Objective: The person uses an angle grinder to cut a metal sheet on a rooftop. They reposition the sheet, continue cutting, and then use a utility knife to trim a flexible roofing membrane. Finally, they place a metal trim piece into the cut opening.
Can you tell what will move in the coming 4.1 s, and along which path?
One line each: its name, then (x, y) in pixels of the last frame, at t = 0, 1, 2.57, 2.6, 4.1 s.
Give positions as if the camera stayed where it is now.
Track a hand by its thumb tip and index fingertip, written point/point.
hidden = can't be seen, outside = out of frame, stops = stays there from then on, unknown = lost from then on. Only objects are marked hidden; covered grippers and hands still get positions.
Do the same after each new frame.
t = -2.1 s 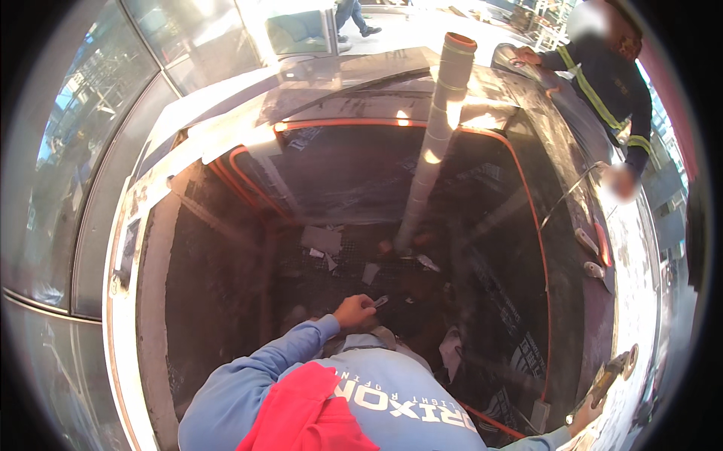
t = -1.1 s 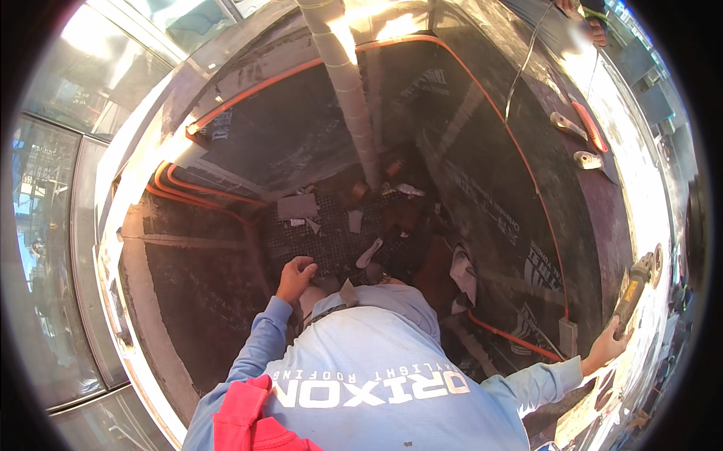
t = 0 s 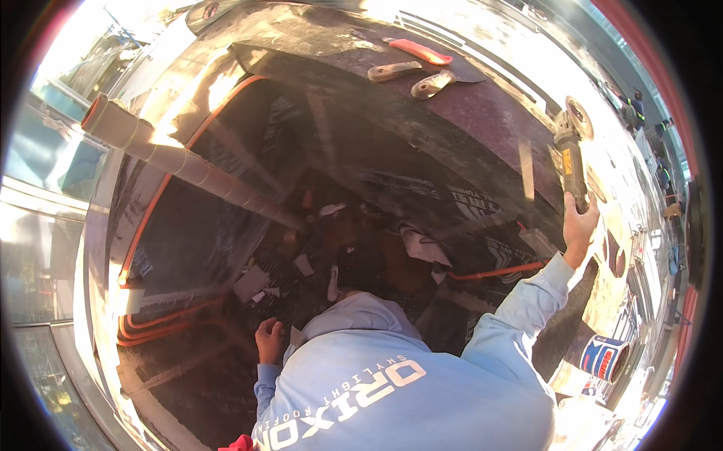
wide putty knife: (443, 80) (443, 80) (249, 344) (249, 350) (214, 240)
left hand: (279, 324)/(276, 321) (295, 334)/(292, 331) (225, 328)/(227, 317) (223, 335)/(227, 326) (232, 242)/(247, 243)
right hand: (568, 192)/(584, 188) (453, 101)/(431, 71) (273, 351)/(263, 333) (270, 358)/(263, 341) (224, 253)/(237, 259)

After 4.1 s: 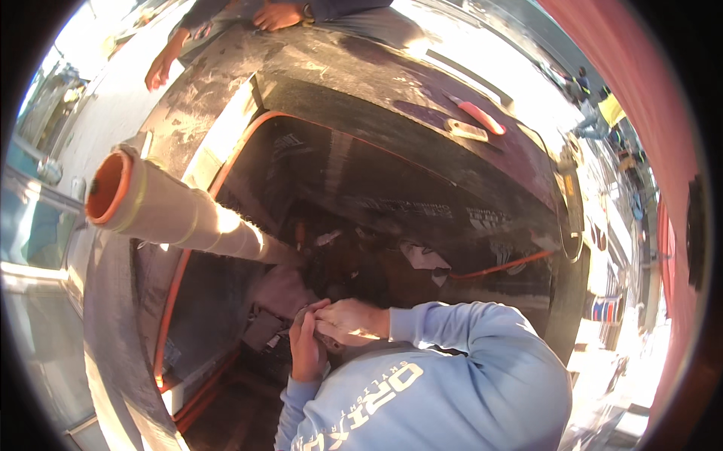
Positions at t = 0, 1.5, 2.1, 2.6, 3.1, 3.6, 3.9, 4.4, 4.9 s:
wide putty knife: (305, 318) (388, 134) (381, 122) (380, 175) (393, 128) (389, 125) (372, 178) (371, 178) (390, 137)
narrow wooden-handled scraper: (467, 131) (428, 113) hidden hidden (409, 85) (419, 100) (440, 104) (463, 114) (491, 128)
left hand: (313, 311)/(323, 305) (404, 139)/(408, 137) (400, 163)/(396, 152) (404, 155)/(404, 152) (393, 160)/(380, 143) (389, 173)/(386, 174) (389, 149)/(390, 151) (388, 143)/(395, 146) (394, 153)/(381, 130)
right hand: (315, 326)/(322, 326) (418, 167)/(419, 146) (416, 142)/(415, 128) (402, 109)/(405, 104) (377, 129)/(379, 121) (399, 125)/(396, 119) (403, 130)/(409, 125) (424, 118)/(421, 109) (480, 129)/(467, 119)

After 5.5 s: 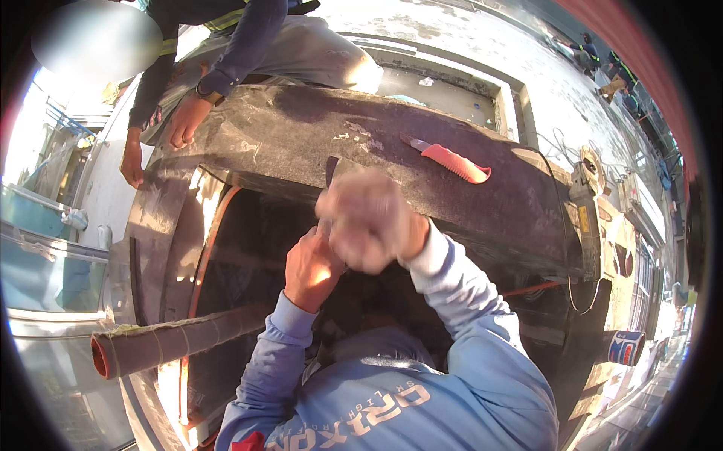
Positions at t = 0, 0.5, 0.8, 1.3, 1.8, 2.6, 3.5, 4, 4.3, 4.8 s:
wide putty knife: (341, 174) (355, 188) (346, 178) (348, 176) (351, 174) (357, 180) (354, 184) (357, 183) (349, 198) (335, 223)
narrow wooden-handled scraper: (390, 251) (365, 263) (384, 186) (358, 215) (361, 225) (369, 246) (364, 254) (358, 187) (354, 153) (344, 158)
right hand: (329, 239)/(326, 219) (336, 271)/(338, 253) (324, 251)/(331, 233) (334, 224)/(335, 210) (327, 255)/(345, 235) (324, 251)/(332, 229) (322, 257)/(329, 237) (295, 245)/(309, 232) (295, 201)/(302, 195) (329, 210)/(325, 184)

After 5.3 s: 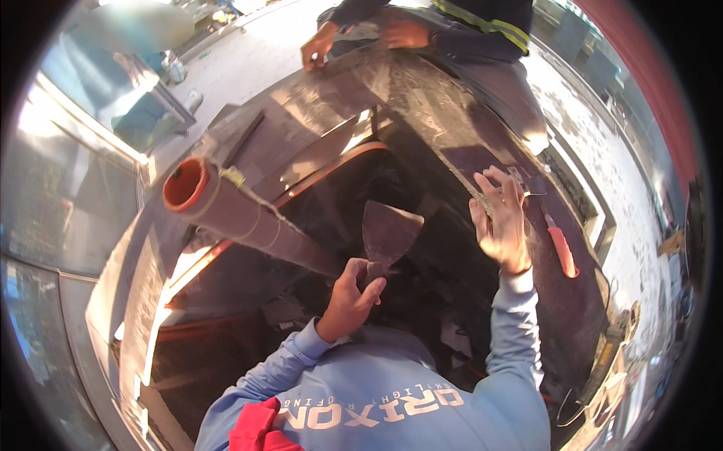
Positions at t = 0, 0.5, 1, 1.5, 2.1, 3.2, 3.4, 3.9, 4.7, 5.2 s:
wide putty knife: (384, 248) (375, 208) (366, 119) (356, 132) (357, 129) (380, 137) (401, 154) (396, 140) (385, 126) (388, 124)
left hand: (382, 282)/(376, 268) (336, 293)/(328, 263) (211, 136)/(211, 117) (202, 147)/(207, 134) (200, 157)/(205, 144) (205, 151)/(208, 140) (209, 147)/(213, 135) (203, 156)/(206, 145) (215, 162)/(216, 153) (221, 154)/(221, 144)
right hand: (475, 200)/(479, 180) (370, 217)/(365, 228) (353, 131)/(344, 126) (342, 141)/(334, 136) (341, 134)/(334, 131) (372, 152)/(379, 140) (403, 175)/(404, 160) (398, 159)/(398, 144) (384, 144)/(387, 131) (382, 144)/(384, 134)

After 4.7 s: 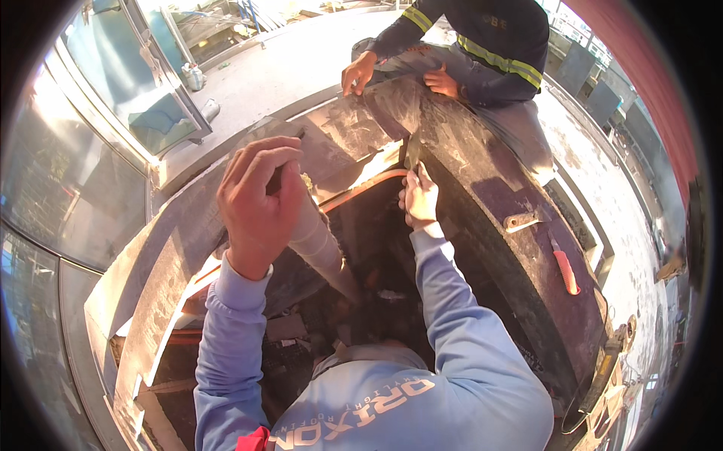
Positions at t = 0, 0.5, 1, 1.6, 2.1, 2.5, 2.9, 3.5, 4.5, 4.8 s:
wide putty knife: (412, 156) (416, 154) (490, 191) hidden hidden hidden hidden hidden hidden hidden
long notched gray slab: (156, 310) (156, 310) (156, 310) (156, 310) (166, 332) (182, 305) (182, 310) (204, 332) (224, 401) (240, 422)
left hand: (288, 167)/(293, 158) (294, 161)/(299, 151) (304, 271)/(273, 252) (163, 407)/(162, 403) (138, 419)/(142, 408) (146, 430)/(148, 419) (135, 413)/(137, 406) (130, 405)/(132, 402) (156, 417)/(160, 417) (167, 429)/(168, 426)
right hand: (411, 172)/(413, 160) (410, 172)/(410, 162) (501, 188)/(501, 168) (258, 319)/(248, 297) (212, 248)/(213, 244) (211, 260)/(206, 259) (202, 257)/(179, 246) (235, 296)/(211, 288) (312, 249)/(310, 257) (318, 247)/(316, 254)

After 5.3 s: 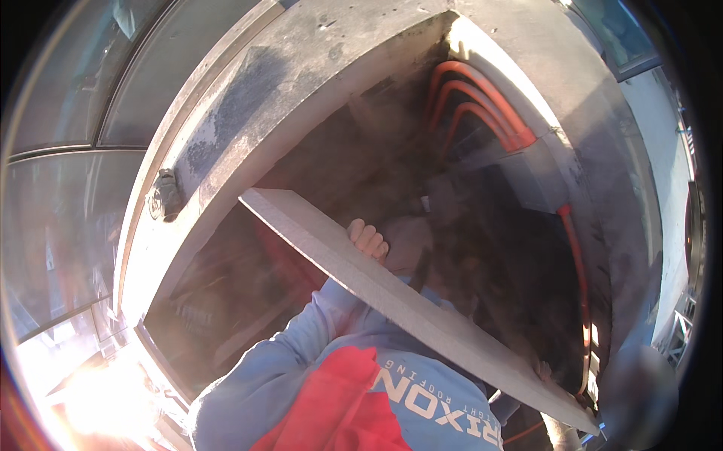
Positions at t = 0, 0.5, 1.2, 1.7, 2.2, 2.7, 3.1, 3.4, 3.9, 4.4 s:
long notched gray slab: (395, 299) (468, 257) (506, 261) (517, 261) (557, 241) (556, 250) (573, 318) (574, 311) (574, 301) (574, 301)
left hand: (341, 233)/(348, 242) (397, 170)/(405, 183) (433, 139)/(434, 152) (443, 130)/(444, 141) (461, 93)/(498, 109) (463, 95)/(485, 111) (467, 95)/(480, 108) (463, 87)/(484, 107) (447, 78)/(475, 104) (457, 78)/(480, 102)
right hand: (552, 372)/(546, 370) (551, 341)/(548, 346) (575, 363)/(570, 366) (571, 369)/(567, 365) (595, 360)/(590, 358) (589, 365)/(587, 360) (576, 377)/(583, 356) (572, 379)/(584, 349) (569, 370)/(581, 338) (576, 361)/(581, 325)

